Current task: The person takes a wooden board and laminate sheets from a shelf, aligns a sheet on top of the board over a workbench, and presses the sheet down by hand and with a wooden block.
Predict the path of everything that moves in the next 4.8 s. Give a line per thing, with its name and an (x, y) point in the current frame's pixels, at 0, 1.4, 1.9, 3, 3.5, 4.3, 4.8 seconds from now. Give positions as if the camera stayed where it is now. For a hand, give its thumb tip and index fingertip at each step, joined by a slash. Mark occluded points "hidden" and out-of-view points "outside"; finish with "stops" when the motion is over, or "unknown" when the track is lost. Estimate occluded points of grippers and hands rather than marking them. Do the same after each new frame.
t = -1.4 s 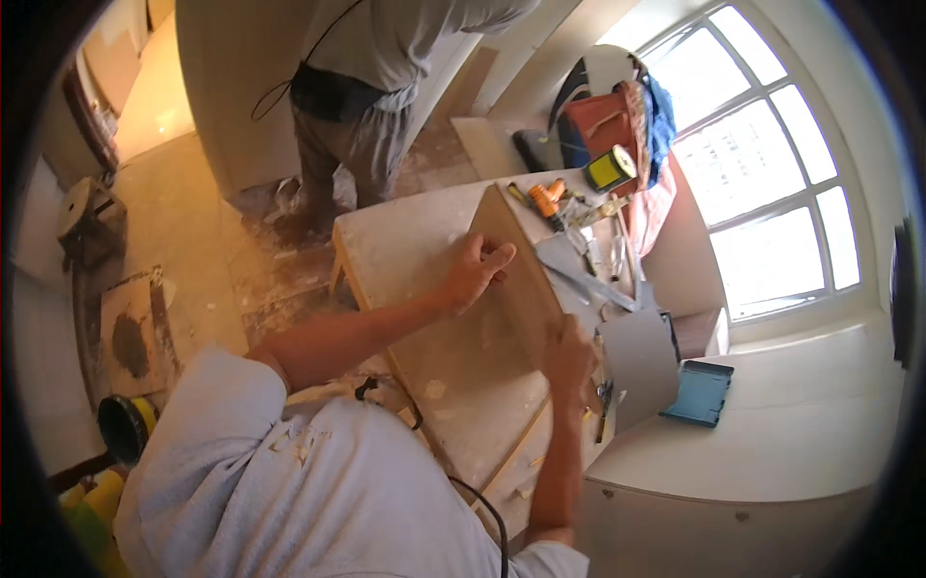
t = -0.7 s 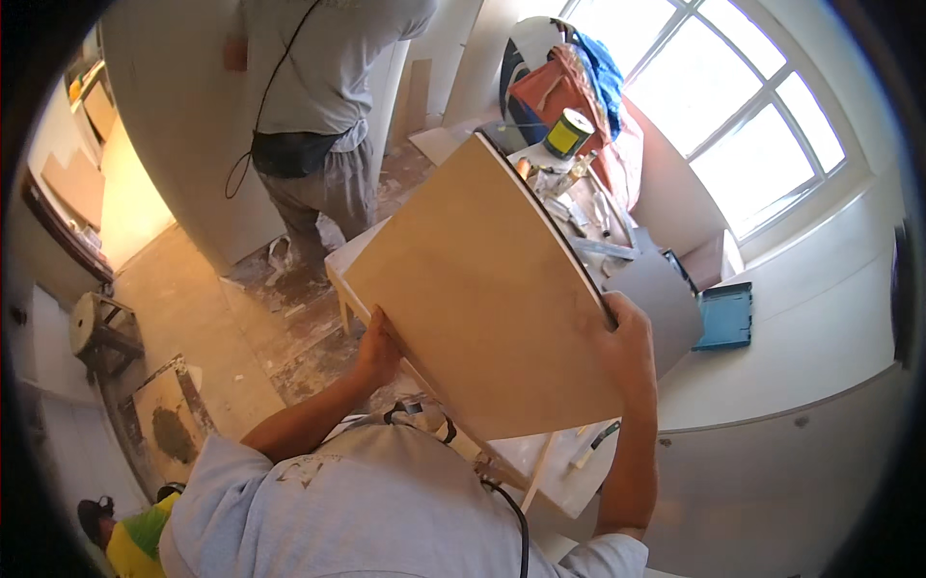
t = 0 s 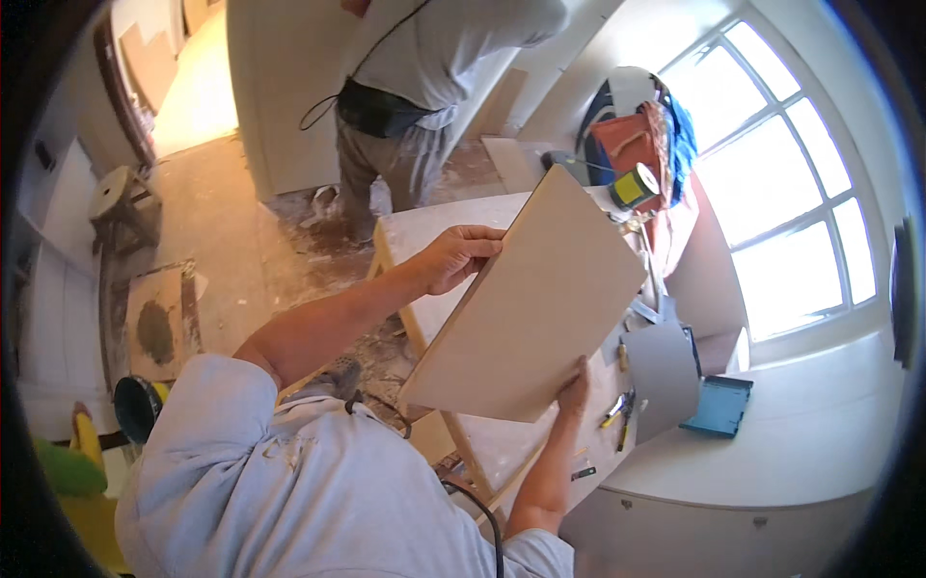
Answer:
wooden board with white laminate face: (528, 301) (524, 336) (524, 327) (509, 321) (583, 332) (519, 337) (490, 344)
left hand: (502, 240)/(515, 239) (525, 255)/(543, 247) (463, 247)/(467, 264) (413, 232)/(431, 234) (456, 203)/(493, 251) (504, 252)/(514, 270) (468, 262)/(467, 260)
right hand: (587, 360)/(576, 349) (576, 392)/(563, 388) (576, 398)/(570, 397) (568, 408)/(567, 407) (605, 378)/(629, 384) (490, 394)/(500, 382) (445, 381)/(452, 369)

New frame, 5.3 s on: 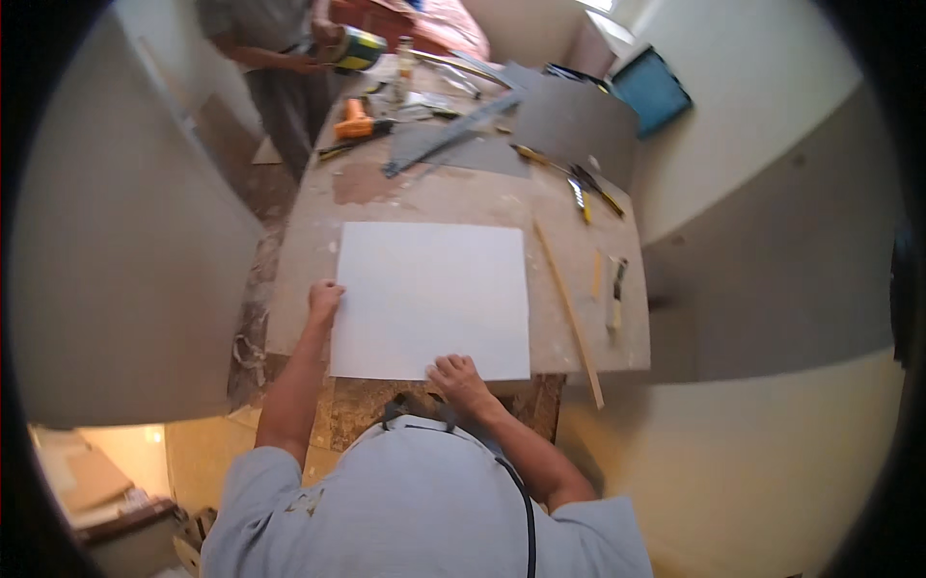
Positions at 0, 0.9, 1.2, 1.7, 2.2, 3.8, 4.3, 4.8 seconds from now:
long wooden stick: (570, 311) (545, 282) (557, 284) (532, 400) (544, 472) (535, 402) (523, 396) (543, 399)
left hand: (340, 285)/(338, 285) (353, 284)/(323, 274) (354, 286)/(327, 274) (410, 297)/(401, 273) (543, 367)/(548, 354) (545, 314)/(545, 306) (541, 317)/(542, 299) (446, 380)/(474, 360)
right hand: (438, 382)/(430, 371) (544, 259)/(553, 248) (548, 258)/(559, 241) (525, 370)/(528, 341) (523, 389)/(534, 366) (543, 366)/(528, 366) (527, 364)/(521, 357) (541, 386)/(534, 373)

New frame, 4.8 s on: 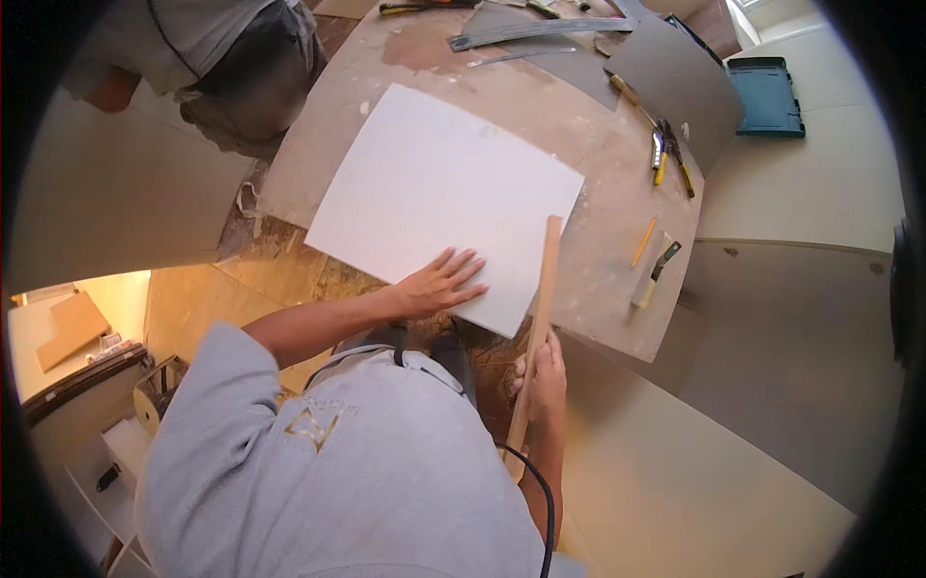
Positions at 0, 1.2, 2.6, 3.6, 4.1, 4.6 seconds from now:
long wooden stick: (537, 344) (504, 369) (482, 338) (474, 271) (466, 254) (447, 252)
left hand: (447, 291)/(485, 280) (549, 291)/(562, 271) (513, 264)/(527, 241) (508, 179)/(521, 160) (502, 159)/(514, 142) (483, 166)/(495, 147)
right hand: (546, 342)/(544, 322) (510, 344)/(513, 321) (483, 311)/(485, 295) (468, 221)/(474, 213) (461, 199)/(469, 190) (442, 211)/(450, 201)

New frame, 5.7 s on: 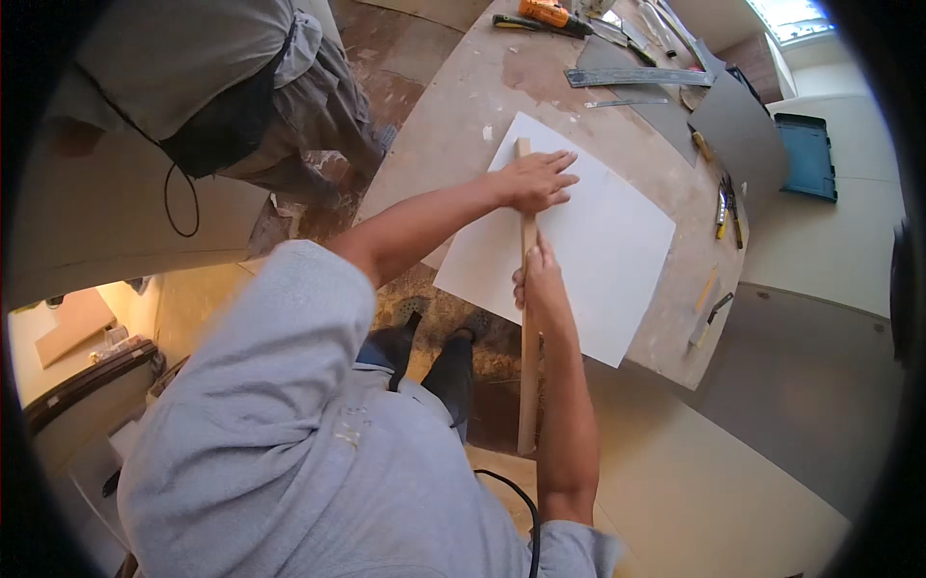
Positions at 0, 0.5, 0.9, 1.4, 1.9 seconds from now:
long wooden stick: (530, 301) (514, 331) (486, 361) (470, 396) (505, 353)
left hand: (563, 198)/(575, 173) (544, 237)/(556, 206) (520, 291)/(529, 258) (504, 333)/(515, 302) (540, 263)/(549, 235)
right hand: (532, 248)/(529, 231) (512, 292)/(511, 276) (487, 356)/(487, 329) (476, 399)/(476, 370) (506, 326)/(506, 303)

